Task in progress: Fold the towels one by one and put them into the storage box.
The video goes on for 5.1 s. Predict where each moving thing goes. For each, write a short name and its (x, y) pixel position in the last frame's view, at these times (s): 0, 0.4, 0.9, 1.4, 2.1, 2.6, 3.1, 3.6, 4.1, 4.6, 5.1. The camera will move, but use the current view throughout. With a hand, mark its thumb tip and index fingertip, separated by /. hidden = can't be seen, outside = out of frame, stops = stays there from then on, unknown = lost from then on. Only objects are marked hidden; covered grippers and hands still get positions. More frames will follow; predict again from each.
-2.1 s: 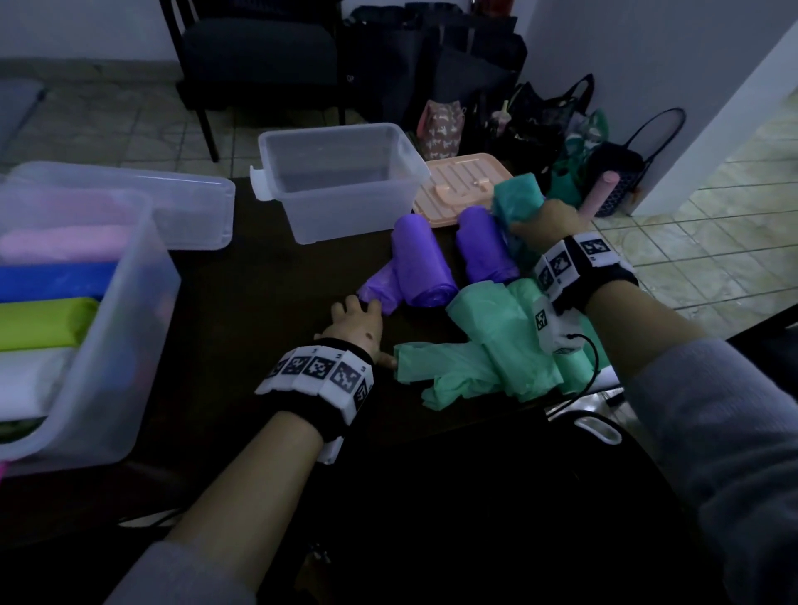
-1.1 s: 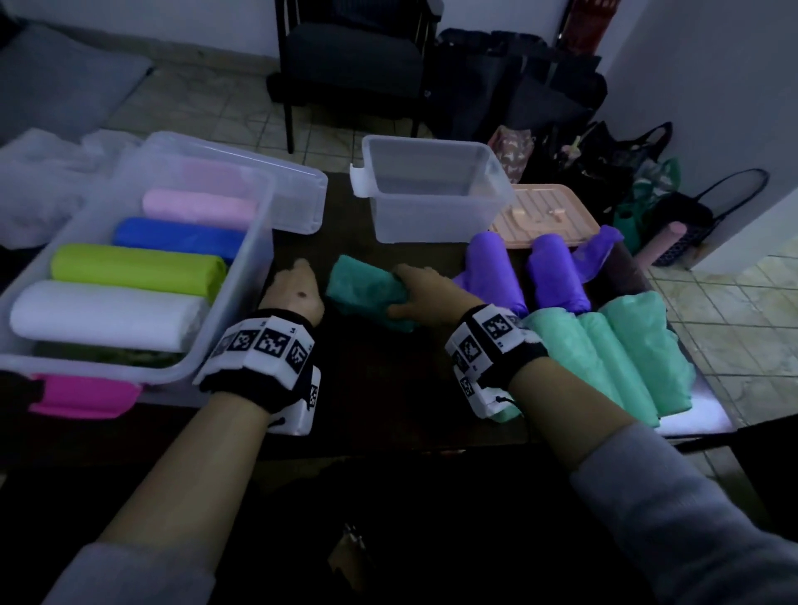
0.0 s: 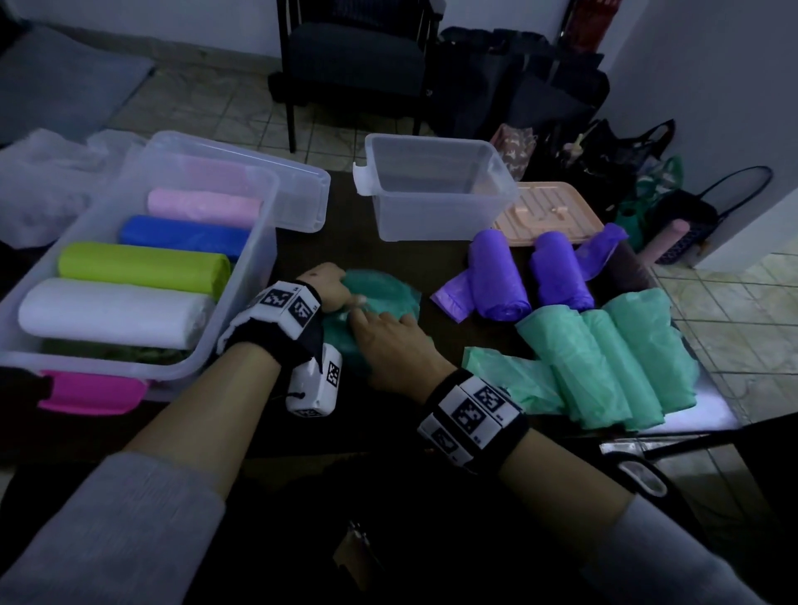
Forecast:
dark teal roll: (372, 322) (377, 314) (366, 336) (362, 342) (362, 340) (366, 323) (374, 335) (377, 323) (368, 332) (377, 329) (376, 337)
left hand: (366, 297)/(352, 294) (366, 258)/(360, 230) (380, 311)/(383, 284) (382, 321)/(384, 284) (373, 299)/(368, 270) (360, 340)/(365, 306) (360, 369)/(370, 336) (361, 363)/(370, 315) (361, 350)/(368, 313) (357, 343)/(367, 308) (358, 339)/(372, 307)
right hand: (358, 359)/(351, 316) (375, 366)/(357, 327) (368, 385)/(359, 328) (367, 392)/(352, 338) (364, 377)/(362, 332) (364, 334)/(370, 312) (384, 362)/(373, 320) (376, 349)/(378, 323) (380, 362)/(375, 318) (368, 367)/(372, 295) (353, 358)/(373, 324)

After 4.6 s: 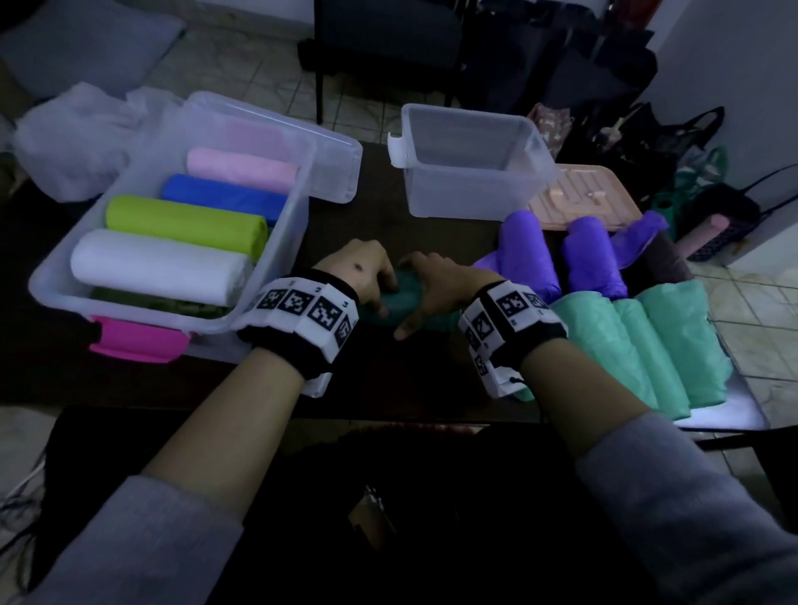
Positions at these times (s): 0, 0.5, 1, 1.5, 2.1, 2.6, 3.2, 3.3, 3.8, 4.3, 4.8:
dark teal roll: (405, 303) (405, 310) (265, 134) (191, 183) (194, 197) (207, 189) stops
mint green roll: (603, 346) (603, 346) (603, 346) (603, 346) (603, 346) (603, 346) (603, 346) (613, 345) (574, 351) (567, 343) (575, 337)
left hand: (386, 315)/(396, 282) (387, 311)/(402, 280) (164, 120)/(140, 111) (162, 139)/(140, 165) (176, 170)/(121, 175) (209, 126)/(177, 130) (435, 329)/(414, 297) (431, 341)/(411, 295) (433, 354)/(409, 302) stops
right hand: (395, 339)/(400, 270) (381, 330)/(400, 298) (249, 145)/(283, 129) (171, 178)/(215, 178) (189, 173)/(187, 157) (240, 126)/(247, 113) (565, 302)/(590, 284) (577, 302)/(595, 293) (541, 317)/(560, 304) (530, 317)/(594, 292) (545, 311)/(575, 305)

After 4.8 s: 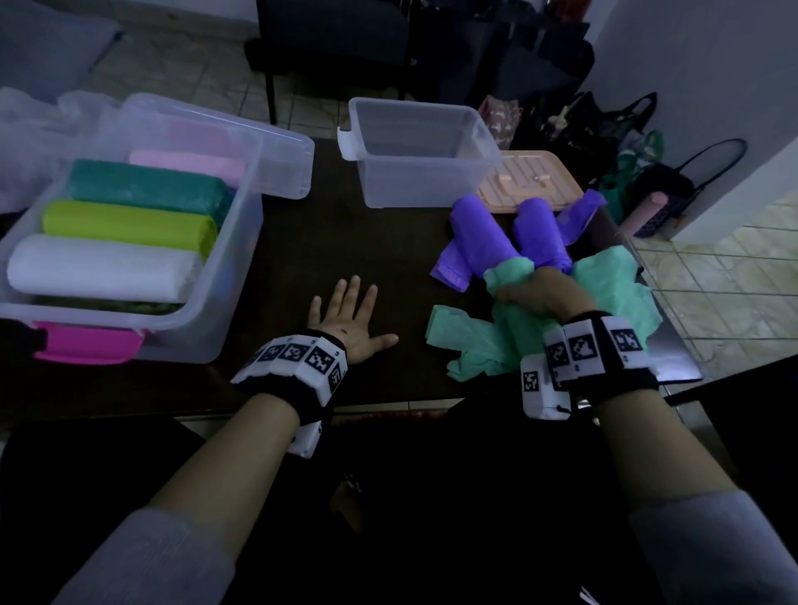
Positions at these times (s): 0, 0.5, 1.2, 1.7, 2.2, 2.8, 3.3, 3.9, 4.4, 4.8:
mint green roll: (521, 306) (460, 237) (362, 274) (345, 302) (350, 318) (356, 305) (358, 317) (355, 321) (352, 324) (349, 328)
left hand: (397, 338)/(369, 290) (388, 338)/(368, 284) (311, 309)/(289, 263) (320, 255)/(283, 270) (348, 278)/(329, 274) (347, 213)/(332, 215) (350, 259)/(310, 254) (309, 210)/(284, 199) (359, 278)/(335, 240) unknown
right hand: (497, 288)/(525, 280) (423, 222)/(445, 195) (363, 241)/(366, 230) (356, 324)/(356, 280) (349, 353)/(339, 293) (343, 357)/(342, 305) (349, 374)/(345, 327) (352, 367)/(340, 314) (356, 367)/(344, 319) (357, 370)/(348, 305)

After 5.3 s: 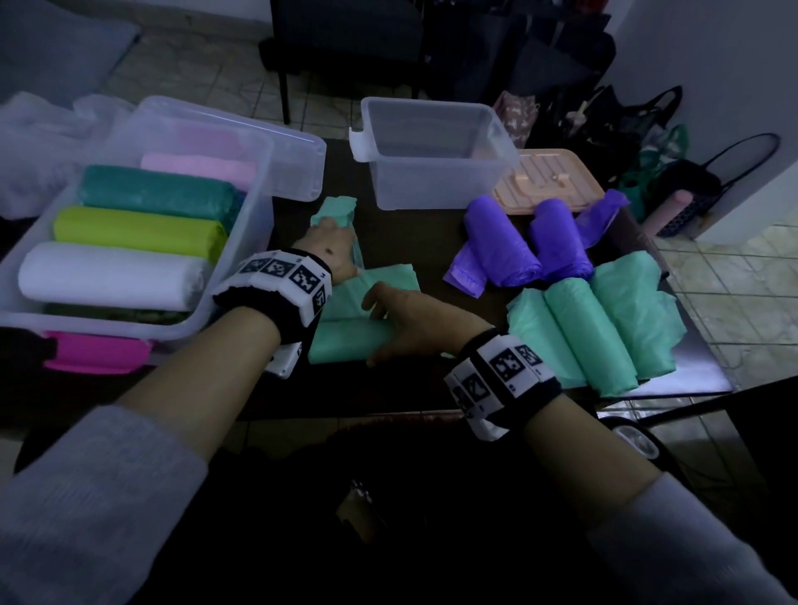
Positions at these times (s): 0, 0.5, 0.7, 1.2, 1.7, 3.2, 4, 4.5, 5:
mint green roll: (362, 328) (370, 318) (384, 311) (383, 309) (363, 317) (368, 299) (366, 303) (384, 306) (364, 297)
left hand: (361, 270)/(349, 238) (347, 292)/(366, 286) (358, 333)/(360, 291) (349, 329)/(352, 281) (341, 318)/(346, 302) (343, 289)/(350, 267) (334, 306)/(349, 273) (333, 285)/(344, 268) (334, 285)/(346, 276)
right hand: (369, 361)/(363, 310) (362, 323)/(361, 306) (361, 307)/(368, 302) (363, 292)/(376, 300) (369, 342)/(365, 297) (362, 318)/(361, 278) (366, 313)/(367, 285) (343, 303)/(371, 282) (337, 313)/(349, 286)

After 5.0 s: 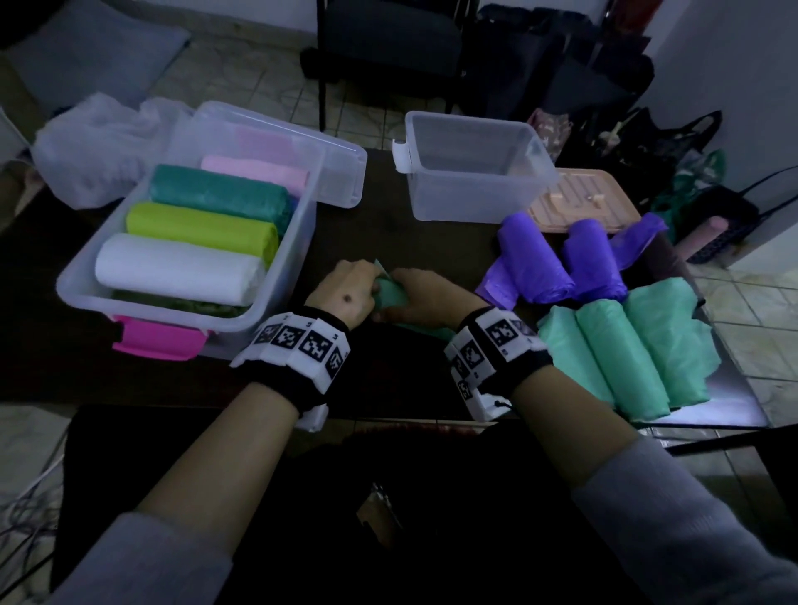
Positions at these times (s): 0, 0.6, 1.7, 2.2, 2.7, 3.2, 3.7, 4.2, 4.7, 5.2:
mint green roll: (399, 303) (354, 151) (232, 154) (222, 163) (226, 164) (218, 165) (244, 167) stops
left hand: (372, 289)/(383, 281) (216, 55)/(216, 63) (187, 106)/(192, 149) (193, 146)/(184, 155) (200, 156)/(169, 156) (199, 153)/(167, 140) (147, 187)/(162, 181) (179, 246)/(167, 208) (181, 250)/(170, 213) (285, 236)/(272, 175)
right hand: (372, 316)/(385, 291) (320, 128)/(337, 119) (194, 148)/(225, 143) (191, 172)/(224, 141) (193, 199)/(222, 147) (194, 206)/(223, 151) (201, 191)/(209, 162) (193, 250)/(181, 206) (190, 252)/(182, 210) (330, 140)/(332, 133)

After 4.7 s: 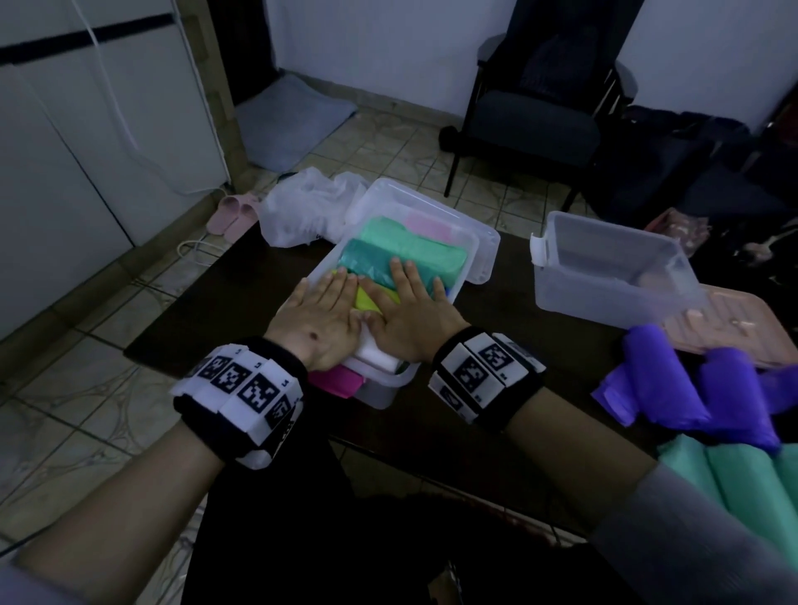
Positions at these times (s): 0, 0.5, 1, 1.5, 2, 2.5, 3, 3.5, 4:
small clear plastic box: (614, 271) (614, 271) (614, 271) (613, 270) (592, 280) (544, 294) stops
purple roll: (665, 378) (665, 378) (665, 378) (665, 378) (665, 378) (665, 378) (657, 380) (608, 416) (607, 447)
left hand: (360, 307)/(354, 273) (450, 318)/(448, 266) (552, 413)/(532, 368) (548, 425)/(528, 372) (545, 429)/(508, 365) (541, 433)/(500, 365) (540, 433)/(501, 367) (543, 402)/(516, 372) (609, 410)/(566, 408)
right hand: (363, 308)/(362, 272) (500, 244)/(498, 235) (682, 272)/(688, 283) (671, 279)/(675, 298) (653, 309)/(645, 304) (606, 320)/(598, 321) (660, 387)/(683, 374) (645, 406)/(629, 378) (633, 498)/(624, 440)

